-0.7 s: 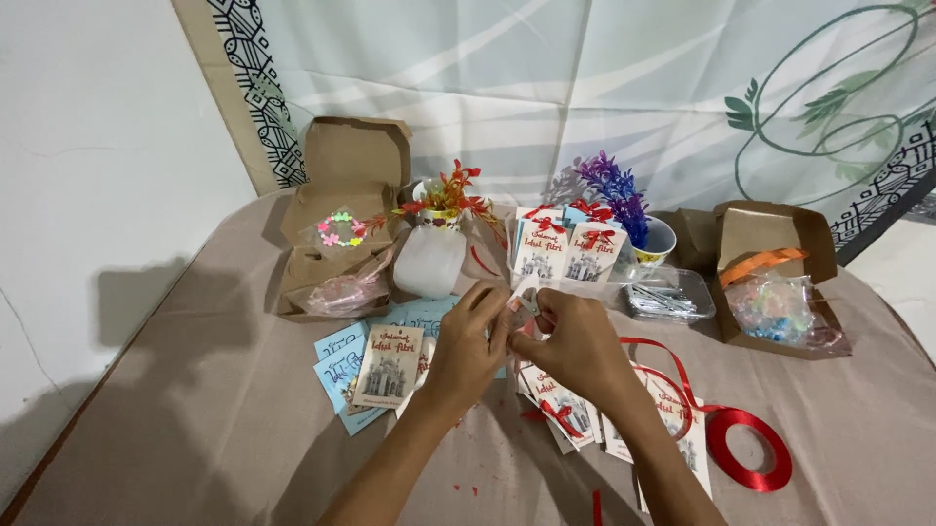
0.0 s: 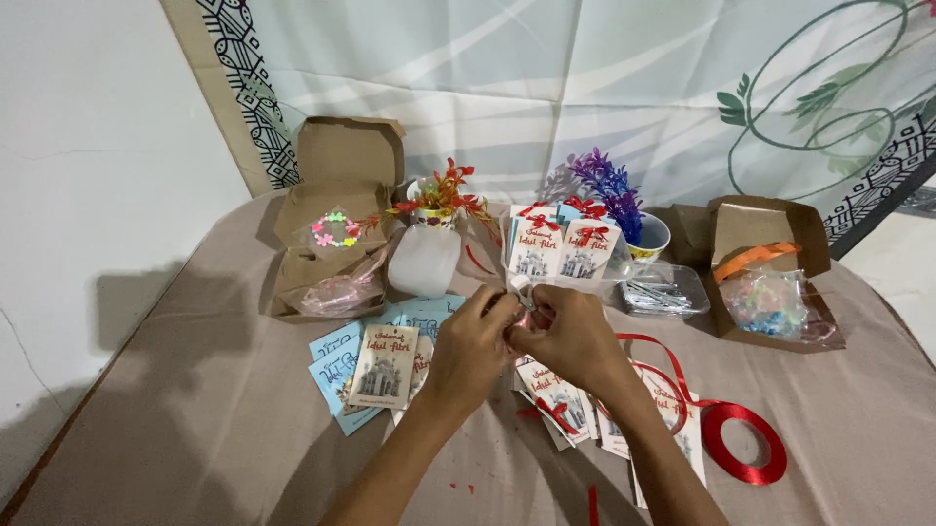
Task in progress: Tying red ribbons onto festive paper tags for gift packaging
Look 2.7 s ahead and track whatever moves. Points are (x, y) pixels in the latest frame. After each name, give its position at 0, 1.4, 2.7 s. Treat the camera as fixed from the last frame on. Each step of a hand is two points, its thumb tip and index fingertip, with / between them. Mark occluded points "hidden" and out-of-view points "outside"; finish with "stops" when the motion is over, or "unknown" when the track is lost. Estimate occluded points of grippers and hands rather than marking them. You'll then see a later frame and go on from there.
left hand: (525, 320)/(525, 303) (503, 292)/(502, 282) (502, 298)/(505, 285)

